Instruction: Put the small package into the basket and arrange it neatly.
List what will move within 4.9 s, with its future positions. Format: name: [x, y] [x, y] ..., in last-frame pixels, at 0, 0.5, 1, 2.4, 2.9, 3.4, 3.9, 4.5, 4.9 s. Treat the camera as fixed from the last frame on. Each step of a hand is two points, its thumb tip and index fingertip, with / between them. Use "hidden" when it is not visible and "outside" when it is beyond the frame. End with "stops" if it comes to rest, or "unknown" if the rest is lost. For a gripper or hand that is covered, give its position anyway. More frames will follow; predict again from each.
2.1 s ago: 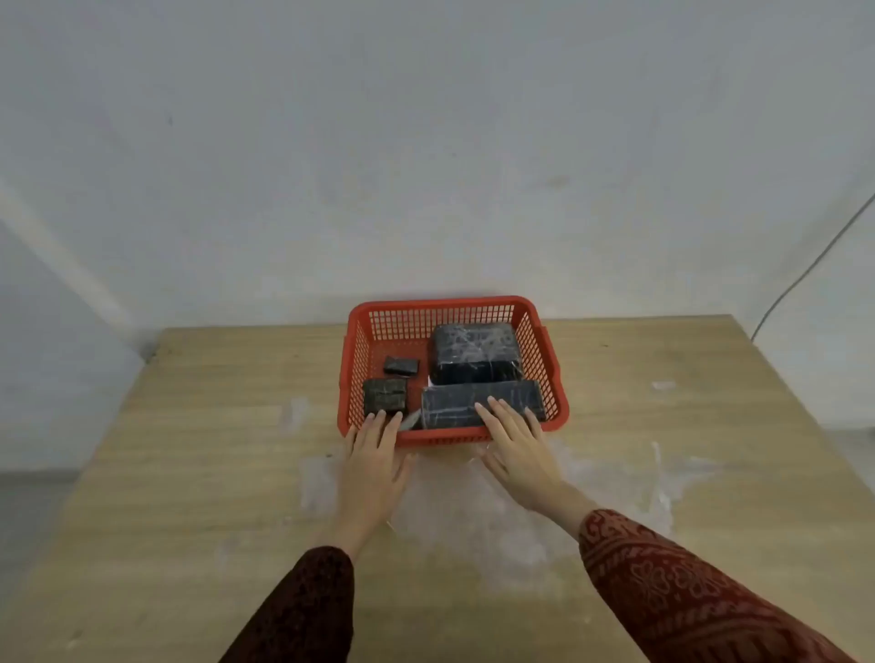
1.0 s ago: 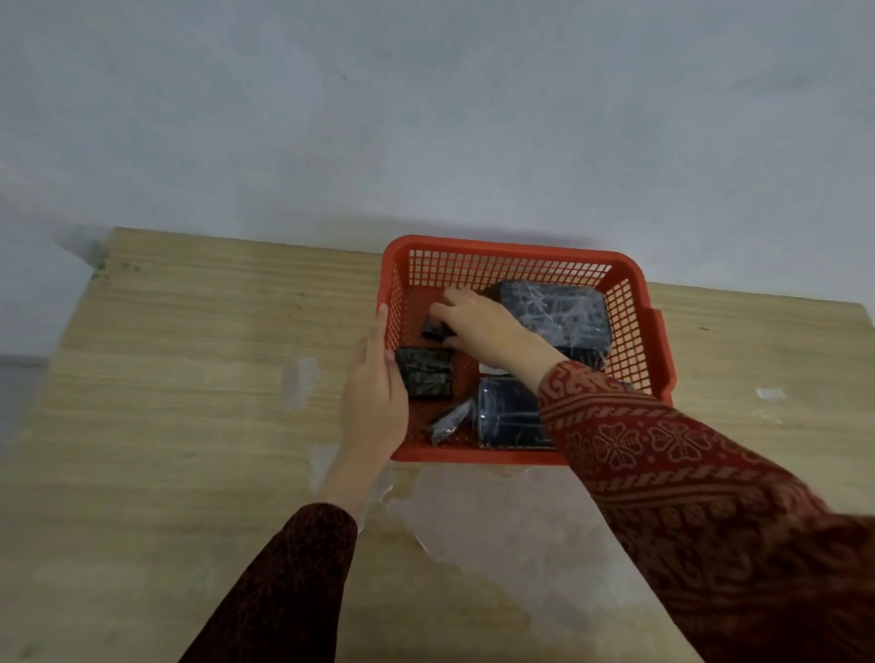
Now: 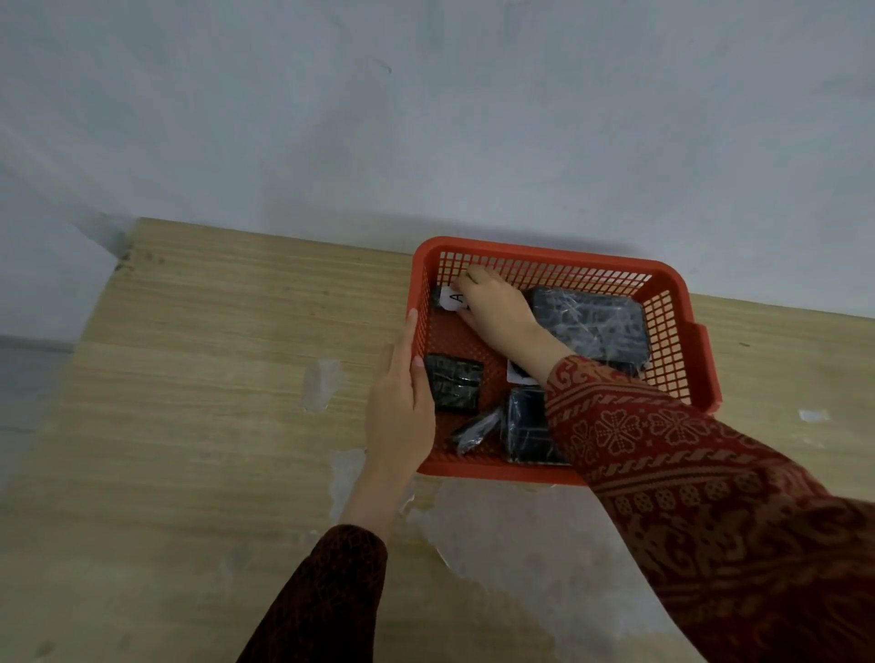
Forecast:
small square dark package: [454, 383] [454, 383] [454, 383] [451, 385] [454, 349] [457, 340] [460, 336] stops
short narrow wrapped package: [477, 431] [477, 431] [477, 431] [477, 431] [477, 431] [477, 431] [477, 431] [468, 392] [468, 378]
long flat black package: [540, 427] [583, 426] [586, 427] [627, 617] stops
left hand: [416, 356]/[411, 309] [415, 362]/[422, 340] [471, 483]/[480, 450] [433, 396]/[421, 350] [422, 382]/[405, 328] stops
right hand: [470, 303]/[461, 284] [563, 447]/[549, 385] [585, 446]/[568, 393] [464, 414]/[459, 375] [453, 360]/[461, 357] [456, 368]/[457, 315] [475, 368]/[466, 321] [486, 392]/[484, 386] [484, 394]/[485, 371]

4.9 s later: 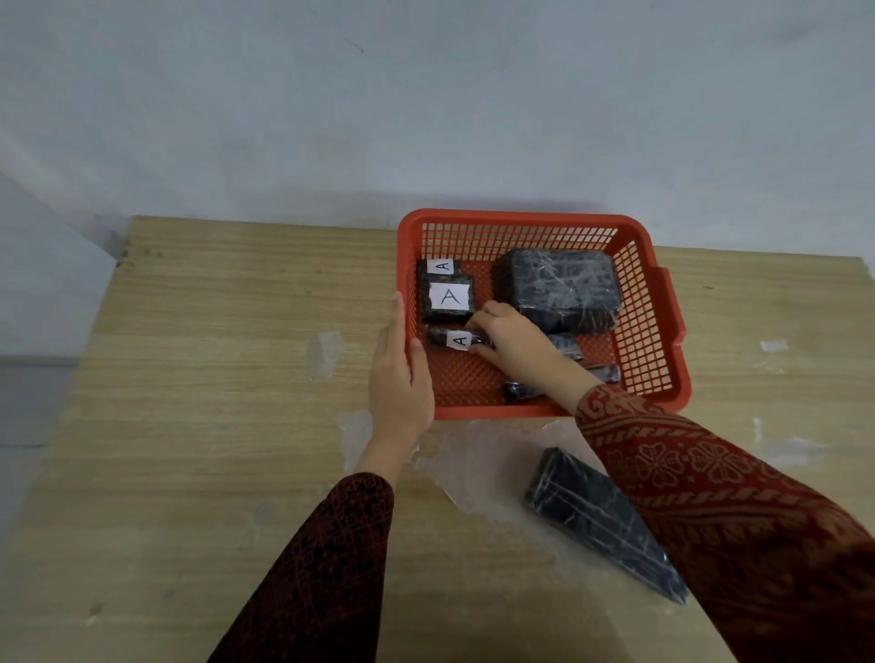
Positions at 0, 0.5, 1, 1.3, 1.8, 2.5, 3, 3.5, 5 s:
slim stick-shaped package: [558, 383] [558, 383] [566, 386] [556, 386] [488, 398] [497, 394] stops
small flat wrapped package: [561, 347] [561, 347] [561, 347] [561, 347] [561, 347] [544, 348] [521, 340] [467, 365] [460, 362]
left hand: [412, 337]/[394, 294] [418, 340]/[399, 295] [417, 342]/[399, 295] [416, 342]/[399, 296] [416, 341]/[397, 294] [419, 341]/[399, 296] [418, 341]/[398, 296] [419, 342]/[399, 294] [447, 342]/[442, 298]
right hand: [474, 351]/[473, 331] [497, 347]/[494, 330] [585, 395]/[569, 371] [571, 389]/[559, 375] [485, 381]/[483, 382] [556, 376]/[540, 338] [525, 332]/[513, 328] [475, 365]/[473, 349] [541, 350]/[534, 345]

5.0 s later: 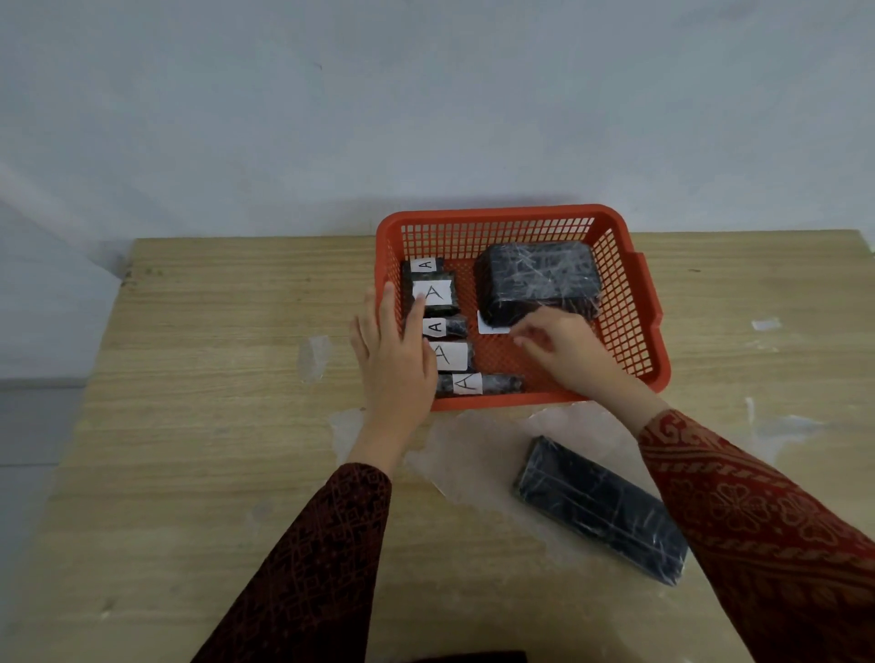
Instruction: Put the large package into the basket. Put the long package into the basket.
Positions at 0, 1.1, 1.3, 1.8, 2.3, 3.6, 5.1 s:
large black box package: [539, 282] [556, 271] [549, 279] [551, 265] stops
long flat black package: [602, 509] [602, 509] [602, 509] [602, 509] [602, 509] [631, 369] [545, 340]
left hand: [423, 338]/[416, 297] [520, 293]/[477, 252] [512, 278]/[470, 246] [531, 306]/[518, 268] [575, 335]/[582, 299] [565, 381]/[565, 344] [509, 352]/[479, 319]
right hand: [519, 341]/[512, 337] [585, 257]/[618, 236] [560, 291]/[595, 244] [563, 279]/[573, 255] [608, 364]/[604, 324] [711, 377]/[725, 341] [571, 355]/[593, 332]

